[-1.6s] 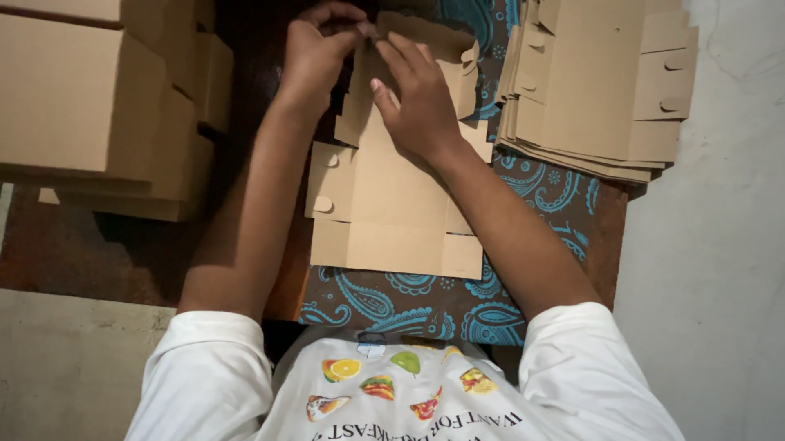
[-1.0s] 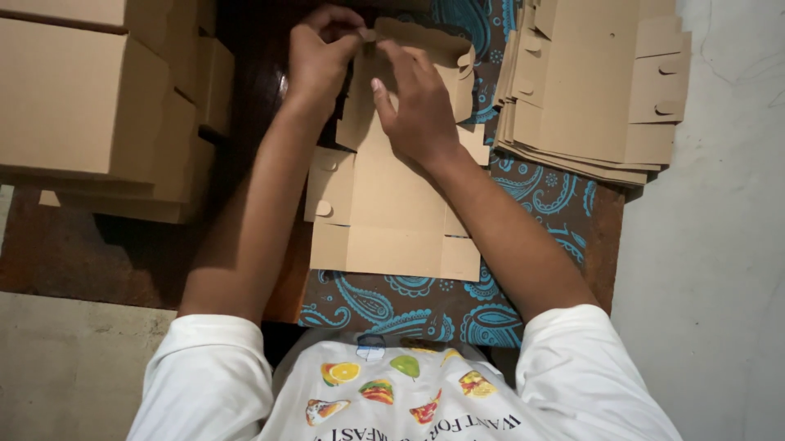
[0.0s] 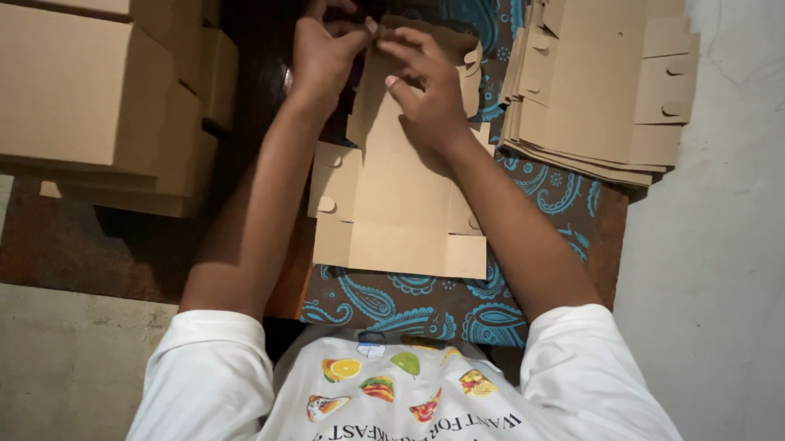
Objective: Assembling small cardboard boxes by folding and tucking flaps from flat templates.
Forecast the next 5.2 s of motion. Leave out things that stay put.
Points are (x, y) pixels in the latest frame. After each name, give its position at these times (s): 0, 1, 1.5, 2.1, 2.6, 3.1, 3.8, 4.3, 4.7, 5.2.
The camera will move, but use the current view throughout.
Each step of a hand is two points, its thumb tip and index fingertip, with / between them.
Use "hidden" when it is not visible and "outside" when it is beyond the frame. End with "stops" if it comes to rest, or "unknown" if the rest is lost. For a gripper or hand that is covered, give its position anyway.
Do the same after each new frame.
brown cardboard folding box: (401, 149) (403, 150) (404, 149) (404, 149) (405, 149) (408, 148) (408, 150) (412, 143) (415, 151) (417, 153)
left hand: (375, 26)/(357, 11) (374, 30)/(378, 26) (371, 30)/(379, 22) (371, 35)/(377, 24) (374, 34)/(376, 35) (377, 31)/(369, 42) (378, 32)/(372, 42) (467, 160)/(472, 119) (461, 216)/(456, 106) (452, 212)/(463, 126)
right hand: (391, 76)/(379, 44) (394, 64)/(378, 30) (389, 68)/(376, 30) (390, 73)/(388, 32) (496, 13)/(492, 28) (470, 40)/(483, 70) (483, 51)/(486, 64) (488, 94)/(493, 91) (487, 129)/(479, 123) (479, 162)/(485, 170)

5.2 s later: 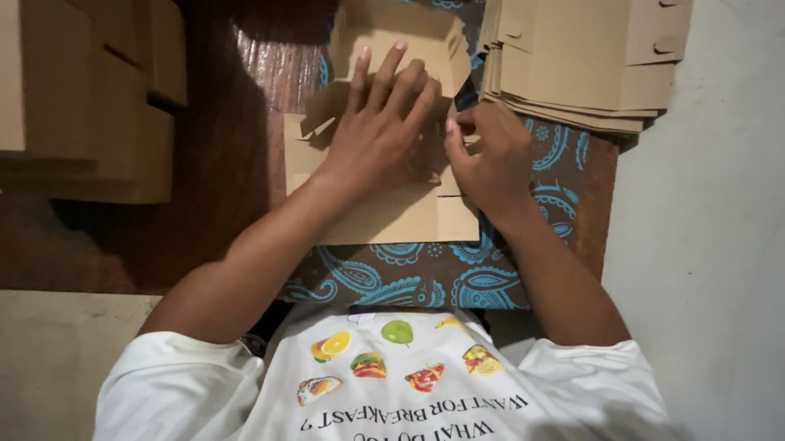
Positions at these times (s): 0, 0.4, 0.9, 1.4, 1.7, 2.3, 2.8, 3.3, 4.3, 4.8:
left hand: (432, 178)/(435, 82) (447, 148)/(463, 122) (437, 148)/(455, 122) (437, 146)/(456, 123) (438, 145)/(455, 125) (447, 149)/(462, 124) (447, 150)/(463, 122) (443, 147)/(462, 115) stops
right hand: (455, 121)/(462, 129) (460, 133)/(457, 133) (493, 121)/(490, 105) (465, 130)/(473, 97) (474, 130)/(480, 100) (456, 126)/(470, 106) (465, 127)/(475, 111) (471, 127)/(474, 100) (461, 131)/(467, 109) (459, 129)/(464, 110)

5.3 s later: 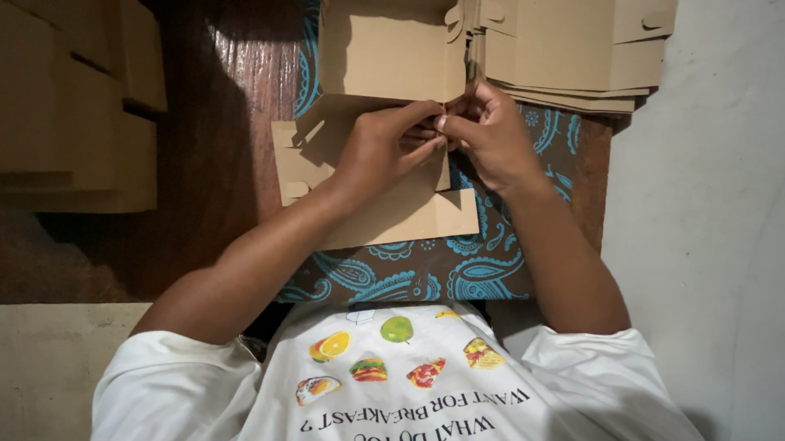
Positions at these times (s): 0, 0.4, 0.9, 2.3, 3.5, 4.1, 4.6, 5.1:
brown cardboard folding box: (380, 107) (385, 104) (390, 108) (402, 87) (400, 81) (407, 76) stops
left hand: (443, 145)/(445, 115) (432, 147)/(445, 108) (433, 154)/(447, 114) (358, 111)/(346, 116) (321, 91)/(323, 66) (337, 89)/(334, 57) (339, 87)/(329, 62) (349, 79)/(339, 58)
right hand: (437, 126)/(443, 104) (458, 114)/(469, 101) (460, 115)/(461, 94) (372, 162)/(351, 104) (356, 157)/(340, 90) (355, 146)/(348, 79) stops

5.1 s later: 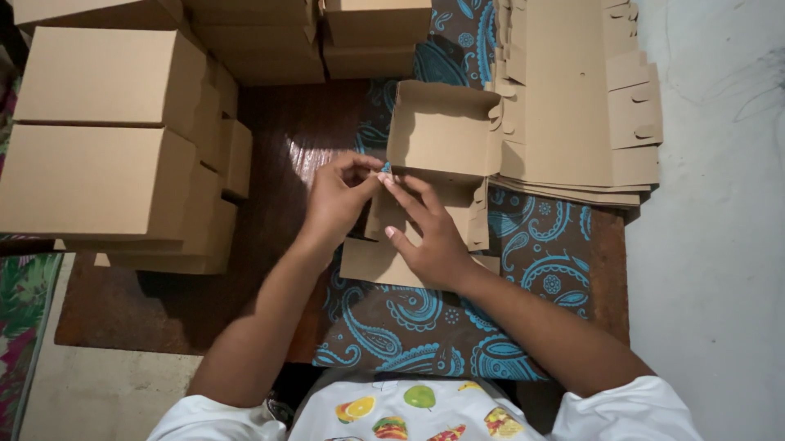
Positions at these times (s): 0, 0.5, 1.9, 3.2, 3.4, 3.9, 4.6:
brown cardboard folding box: (435, 175) (437, 175) (429, 174) (423, 181) (434, 176) (433, 174) (448, 162)
left hand: (389, 177)/(382, 163) (381, 172)/(378, 168) (380, 185)/(375, 171) (483, 272)/(476, 267) (485, 264)/(474, 266) (503, 263)/(488, 233) (493, 244)/(482, 253)
right hand: (388, 231)/(385, 179) (393, 225)/(389, 177) (395, 241)/(384, 212) (495, 225)/(475, 206) (494, 215)/(486, 206) (486, 218)/(480, 203) (501, 208)/(498, 198)

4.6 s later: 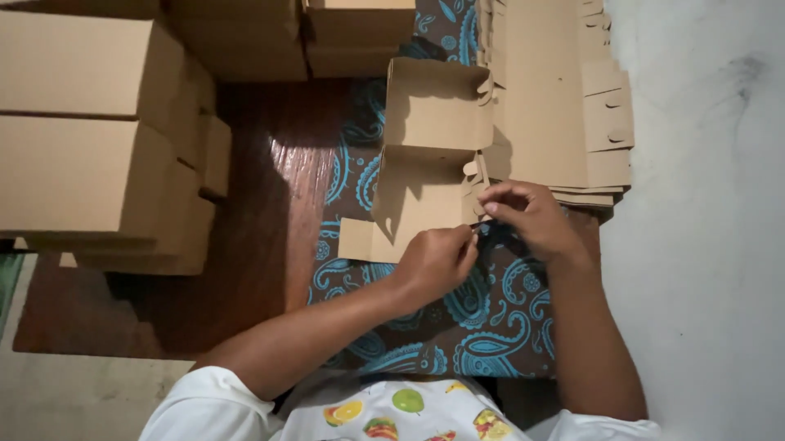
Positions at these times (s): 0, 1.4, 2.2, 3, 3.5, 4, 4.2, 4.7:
left hand: (475, 243)/(463, 252) (468, 211)/(467, 196) (469, 212)/(463, 196) (471, 213)/(463, 200) (468, 213)/(462, 197) (468, 209)/(461, 194) stops
right hand: (482, 208)/(479, 198) (466, 204)/(468, 178) (467, 214)/(476, 187) (473, 207)/(474, 185) (471, 209)/(472, 184) (475, 209)/(480, 177) (470, 212)/(474, 185) (473, 214)/(478, 192)

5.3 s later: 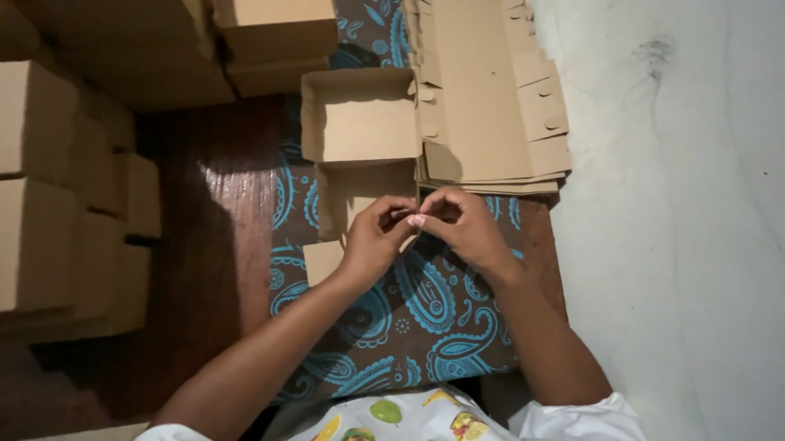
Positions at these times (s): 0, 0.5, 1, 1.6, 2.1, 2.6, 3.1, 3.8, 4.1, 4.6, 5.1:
brown cardboard folding box: (367, 167) (375, 170) (399, 230) (414, 215) (383, 171) (379, 159) (367, 170) (402, 167) (404, 170) (407, 160) (409, 167)
left hand: (416, 217)/(415, 204) (421, 230)/(425, 213) (402, 246)/(407, 210) (417, 266)/(425, 223) (313, 183)/(307, 173) (344, 200)/(329, 205) (323, 191)/(319, 194) (347, 191)/(346, 193) (351, 194)/(348, 202) (350, 192)/(347, 193) (352, 197)/(352, 193)
right hand: (411, 220)/(419, 209) (429, 223)/(434, 182) (427, 226)/(433, 241) (441, 197)/(458, 178) (426, 195)/(432, 168) (324, 260)/(328, 230) (336, 239)/(340, 229) (355, 197)/(359, 184) (355, 194)/(365, 188) (358, 197)/(364, 188) (361, 200)/(369, 198)

